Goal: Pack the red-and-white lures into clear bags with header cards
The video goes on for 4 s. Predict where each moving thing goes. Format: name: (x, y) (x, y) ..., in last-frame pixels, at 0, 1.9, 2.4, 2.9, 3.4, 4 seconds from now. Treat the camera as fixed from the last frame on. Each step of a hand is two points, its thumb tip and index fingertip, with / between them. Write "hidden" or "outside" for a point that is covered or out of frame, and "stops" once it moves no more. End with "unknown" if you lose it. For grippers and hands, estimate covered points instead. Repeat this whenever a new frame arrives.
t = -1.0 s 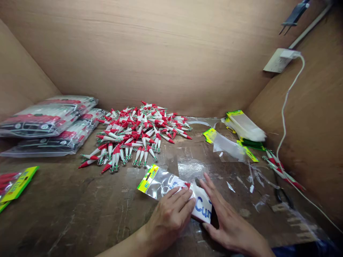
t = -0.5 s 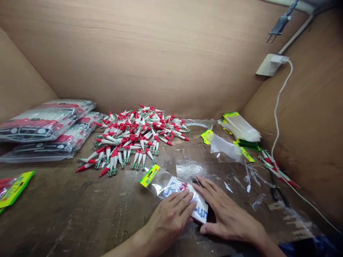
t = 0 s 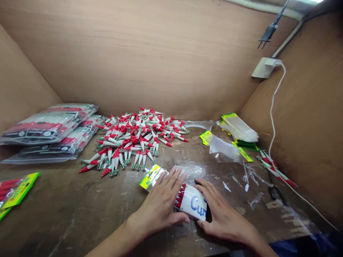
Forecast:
clear lure bag with yellow header card: (155, 180) (152, 167) (168, 199) (172, 198) (176, 188) (179, 183)
folded white paper sleeve with blue lettering: (193, 203) (135, 143) (166, 169) (198, 147) (205, 145) (205, 145)
left hand: (189, 223)/(188, 176) (124, 146)/(148, 136) (151, 157)/(179, 157) (161, 161)/(176, 153) (162, 154)/(174, 151) (180, 172)/(176, 171)
right hand: (204, 221)/(195, 188) (209, 190)/(215, 165) (174, 158)/(173, 136) (207, 135)/(220, 124) (180, 179)/(179, 180) (185, 169)/(183, 163)

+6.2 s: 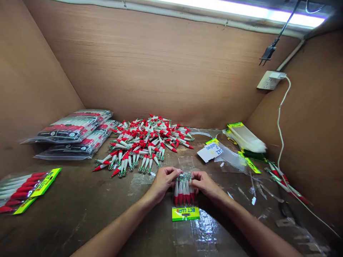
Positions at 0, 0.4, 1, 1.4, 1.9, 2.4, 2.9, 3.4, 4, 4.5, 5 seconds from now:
clear lure bag with yellow header card: (185, 196) (183, 196) (184, 184) (183, 182) (190, 198) (185, 199) (184, 201) (180, 209) (184, 189) (185, 192) (180, 198)
left hand: (183, 170)/(182, 176) (182, 170)/(181, 175) (191, 184)/(190, 180) (189, 181)/(189, 176) (186, 170)/(188, 173) (183, 170)/(186, 175) (183, 170)/(185, 168) (182, 174)/(186, 175) (174, 162)/(174, 157) (180, 165)/(181, 160) (179, 173)/(179, 171)
right hand: (189, 184)/(188, 184) (189, 181)/(187, 177) (194, 179)/(192, 178) (195, 170)/(192, 162) (194, 172)/(196, 178) (191, 174)/(193, 179) (194, 170)/(193, 160) (182, 167)/(183, 171) (297, 169)/(282, 161) (208, 168)/(200, 164) (183, 175)/(184, 177)

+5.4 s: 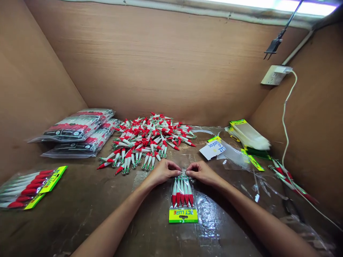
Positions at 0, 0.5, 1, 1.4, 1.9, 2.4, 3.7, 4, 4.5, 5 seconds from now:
clear lure bag with yellow header card: (183, 198) (183, 201) (185, 203) (185, 205) (181, 207) (185, 212) (180, 192) (180, 191) (182, 192) (182, 197)
left hand: (182, 174)/(182, 172) (181, 177)/(181, 176) (180, 193)/(180, 184) (181, 193)/(179, 197) (177, 194)/(185, 184) (186, 207)/(190, 192) (179, 172)/(180, 173) (180, 175)/(180, 173) (178, 175)/(180, 175) (176, 173)/(177, 177)
right hand: (186, 173)/(187, 174) (185, 177)/(185, 178) (189, 181)/(184, 179) (198, 191)/(189, 186) (197, 196)/(189, 188) (197, 201)/(188, 192) (201, 174)/(194, 170) (196, 178)/(192, 173) (197, 177)/(194, 180) (195, 179)/(196, 185)

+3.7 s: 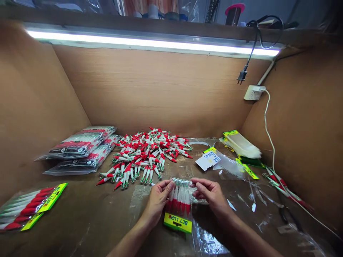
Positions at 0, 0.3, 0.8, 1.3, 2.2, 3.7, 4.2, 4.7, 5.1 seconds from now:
clear lure bag with yellow header card: (180, 206) (179, 205) (182, 206) (181, 211) (76, 187) stops
folded white paper sleeve with blue lettering: (207, 161) (207, 161) (207, 161) (207, 161) (207, 157) (174, 183) (173, 181) (177, 187) (177, 188)
red-and-white lure: hidden hidden hidden hidden hidden (178, 163) (173, 173) (175, 183) (175, 183)
left hand: (176, 182)/(178, 184) (177, 185)/(178, 185) (175, 185)/(178, 187) (174, 183)/(175, 188) (119, 186)/(82, 178) (170, 197)/(170, 170) (170, 196)/(171, 168) (171, 203)/(175, 172) (171, 205)/(175, 173)
right hand: (197, 183)/(191, 180) (192, 187)/(188, 183) (193, 187)/(191, 191) (191, 188)/(192, 195) (208, 164)/(203, 161) (189, 170)/(187, 169) (182, 182)/(180, 181) (186, 151)/(184, 151) (190, 151)/(191, 152)

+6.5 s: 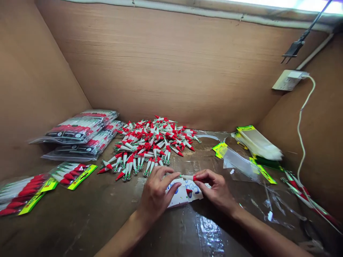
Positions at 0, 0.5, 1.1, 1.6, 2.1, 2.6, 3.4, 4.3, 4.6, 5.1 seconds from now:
red-and-white lure: (189, 178) (185, 188) (192, 171) (192, 182) (191, 194) stops
red-and-white lure: hidden hidden hidden hidden hidden (189, 143) (191, 184) (190, 189) stops
red-and-white lure: hidden hidden hidden hidden hidden hidden hidden hidden (202, 125) (199, 166)
left hand: (178, 182)/(181, 175) (180, 185)/(184, 186) (189, 209)/(191, 214) (178, 208)/(179, 176) (180, 210)/(183, 176) (181, 211)/(183, 178) (179, 208)/(181, 174) (177, 209)/(181, 174) (179, 207)/(182, 177) (183, 194)/(181, 173)
right hand: (197, 181)/(197, 180) (192, 193)/(190, 192) (201, 175)/(201, 172) (197, 182)/(196, 182) (192, 196)/(188, 195) (190, 145)/(191, 147) (197, 186)/(193, 186) (191, 129)/(193, 128) (205, 126)/(204, 126) (207, 161)/(203, 161)

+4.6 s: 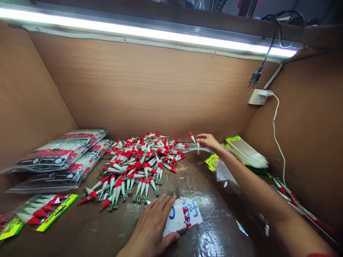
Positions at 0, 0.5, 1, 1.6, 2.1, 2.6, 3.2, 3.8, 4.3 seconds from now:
folded white paper sleeve with blue lettering: (181, 215) (184, 216) (181, 222) stops
red-and-white lure: (193, 139) (193, 184) (173, 205) (166, 198) (159, 183) (177, 190) (174, 190) stops
red-and-white lure: hidden hidden (172, 177) (171, 175) (195, 176) (198, 185) (183, 211) (185, 207) (184, 207)
left hand: (175, 236)/(177, 198) (178, 219)/(175, 193) (174, 202)/(179, 207) (167, 197)/(170, 199) (162, 191)/(161, 186) (170, 201)/(170, 199) (178, 214)/(182, 210) (184, 210)/(187, 203) (188, 216)/(190, 208)
right hand: (196, 141)/(196, 140) (201, 178)/(197, 177) (182, 192)/(177, 192) (181, 183)/(180, 183) (204, 177)/(201, 175) (209, 191)/(208, 187) (199, 220)/(192, 219) (199, 216)/(197, 214) (199, 213)/(196, 210)

